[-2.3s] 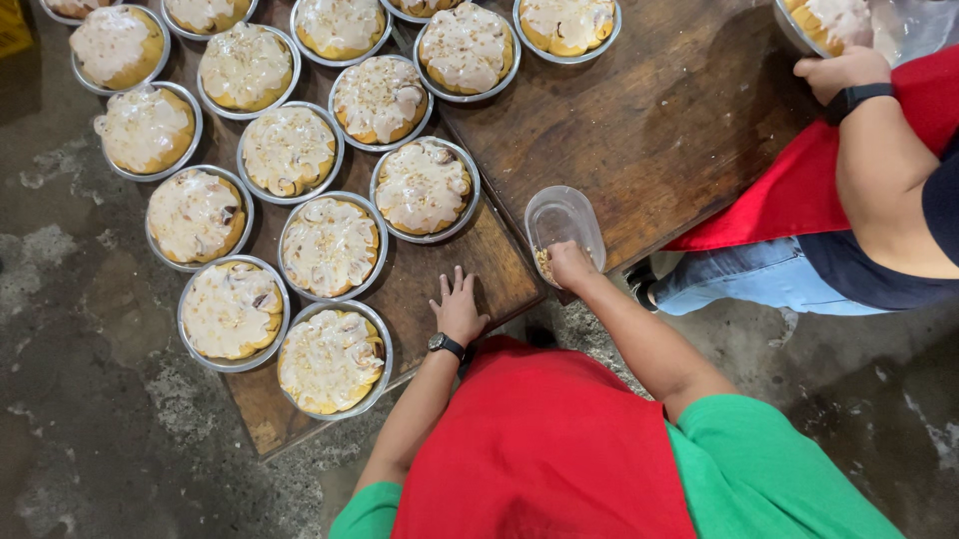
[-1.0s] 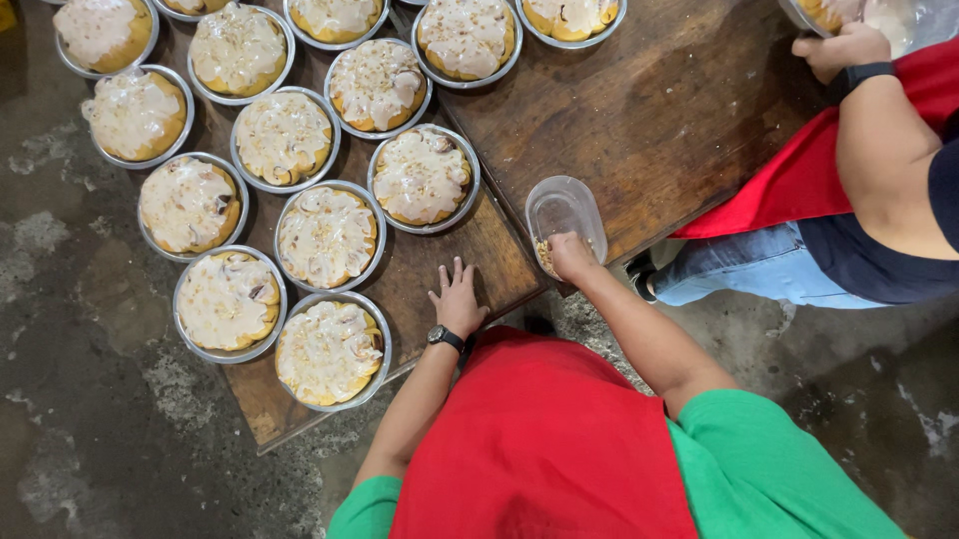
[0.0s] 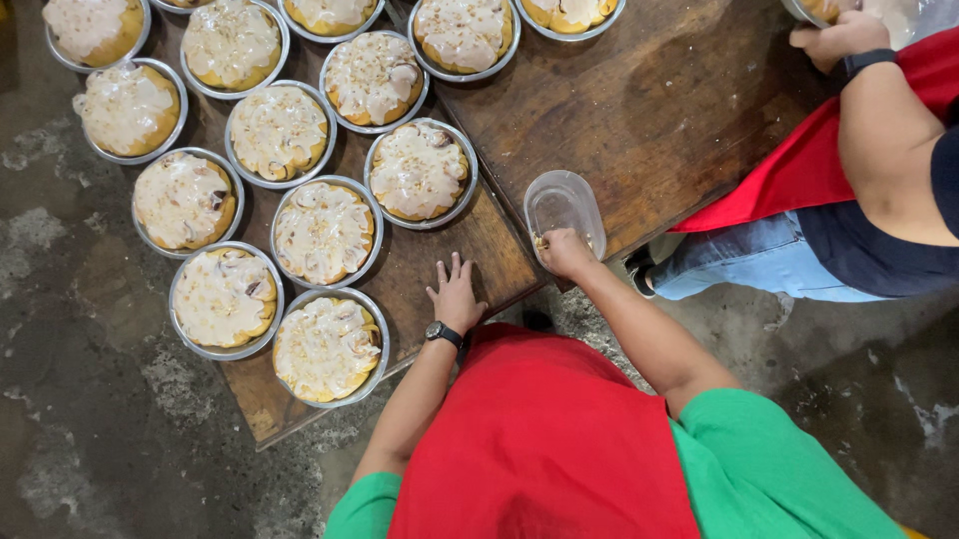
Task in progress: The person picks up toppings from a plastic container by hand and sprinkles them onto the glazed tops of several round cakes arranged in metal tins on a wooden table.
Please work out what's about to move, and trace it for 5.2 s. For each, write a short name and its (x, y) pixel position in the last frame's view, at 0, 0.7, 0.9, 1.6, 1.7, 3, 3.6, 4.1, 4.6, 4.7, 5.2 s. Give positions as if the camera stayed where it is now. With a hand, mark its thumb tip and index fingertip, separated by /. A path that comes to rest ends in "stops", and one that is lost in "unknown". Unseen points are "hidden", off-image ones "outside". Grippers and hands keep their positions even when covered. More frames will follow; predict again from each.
clear plastic container of chopped nuts: (563, 220) (563, 220) (563, 220) (550, 226) (554, 220) (580, 187) (579, 179) (556, 201) stops
glazed cake in round metal tin: (821, 9) (821, 9) (821, 9) (821, 9) (821, 9) (821, 9) (821, 9) (580, 119) (560, 118) (549, 118) (511, 147)
left hand: (484, 308)/(469, 262) (487, 310)/(472, 263) (487, 308)/(473, 262) (553, 290)/(538, 257) (557, 287)/(542, 254) (563, 158)/(556, 144) (561, 166)/(548, 159) (558, 163)/(547, 160) (532, 154)/(521, 149) (524, 158)/(514, 155) (493, 201)/(483, 198)
right hand: (548, 248)/(546, 242) (549, 252)/(546, 243) (548, 248)/(545, 240) (557, 261)/(561, 246) (555, 255)/(556, 240) (575, 230)/(570, 232) (594, 206)/(586, 207) (591, 97)/(590, 98) (553, 80)/(545, 79) (545, 80)/(541, 79) (524, 87)/(514, 90)

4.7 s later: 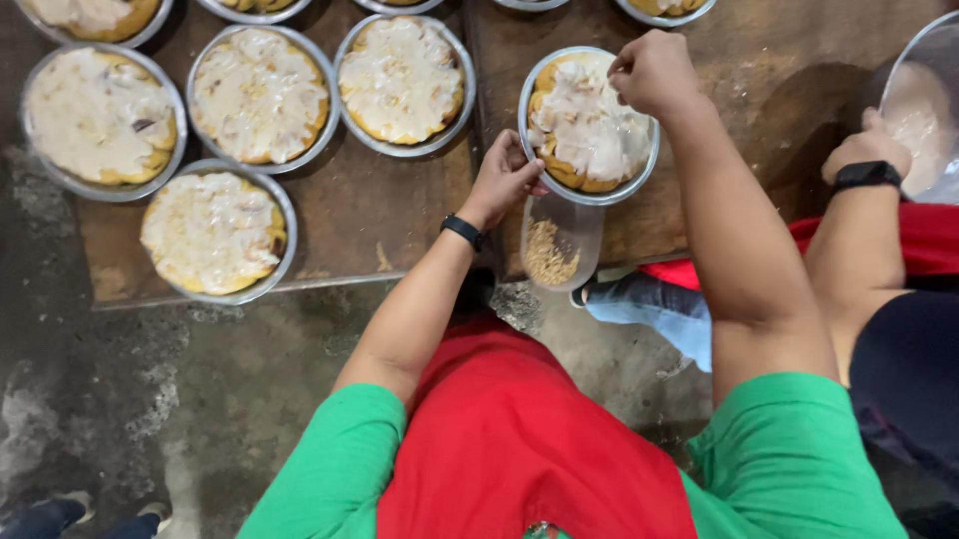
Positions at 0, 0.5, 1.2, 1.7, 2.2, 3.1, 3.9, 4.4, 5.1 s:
clear plastic container of chopped nuts: (562, 238) (562, 238) (562, 238) (562, 238) (562, 238) (562, 238) (823, 26) hidden hidden
glazed cake in round metal tin: (589, 124) (538, 137) (459, 209) (453, 208) (459, 217) (438, 243) (572, 120) (601, 23) outside
left hand: (542, 159)/(532, 148) (487, 195)/(476, 183) (425, 260)/(413, 249) (425, 262)/(413, 252) (417, 276)/(406, 263) (395, 301)/(384, 284) (506, 181)/(497, 171) (528, 120)/(516, 107) (439, 106)/(460, 124)
right hand: (610, 81)/(606, 76) (587, 83)/(574, 80) (554, 236)/(554, 224) (473, 215)/(469, 206) (498, 188)/(486, 184) (687, 203)/(690, 196) (780, 103)/(791, 98) (869, 1)/(878, 13) outside

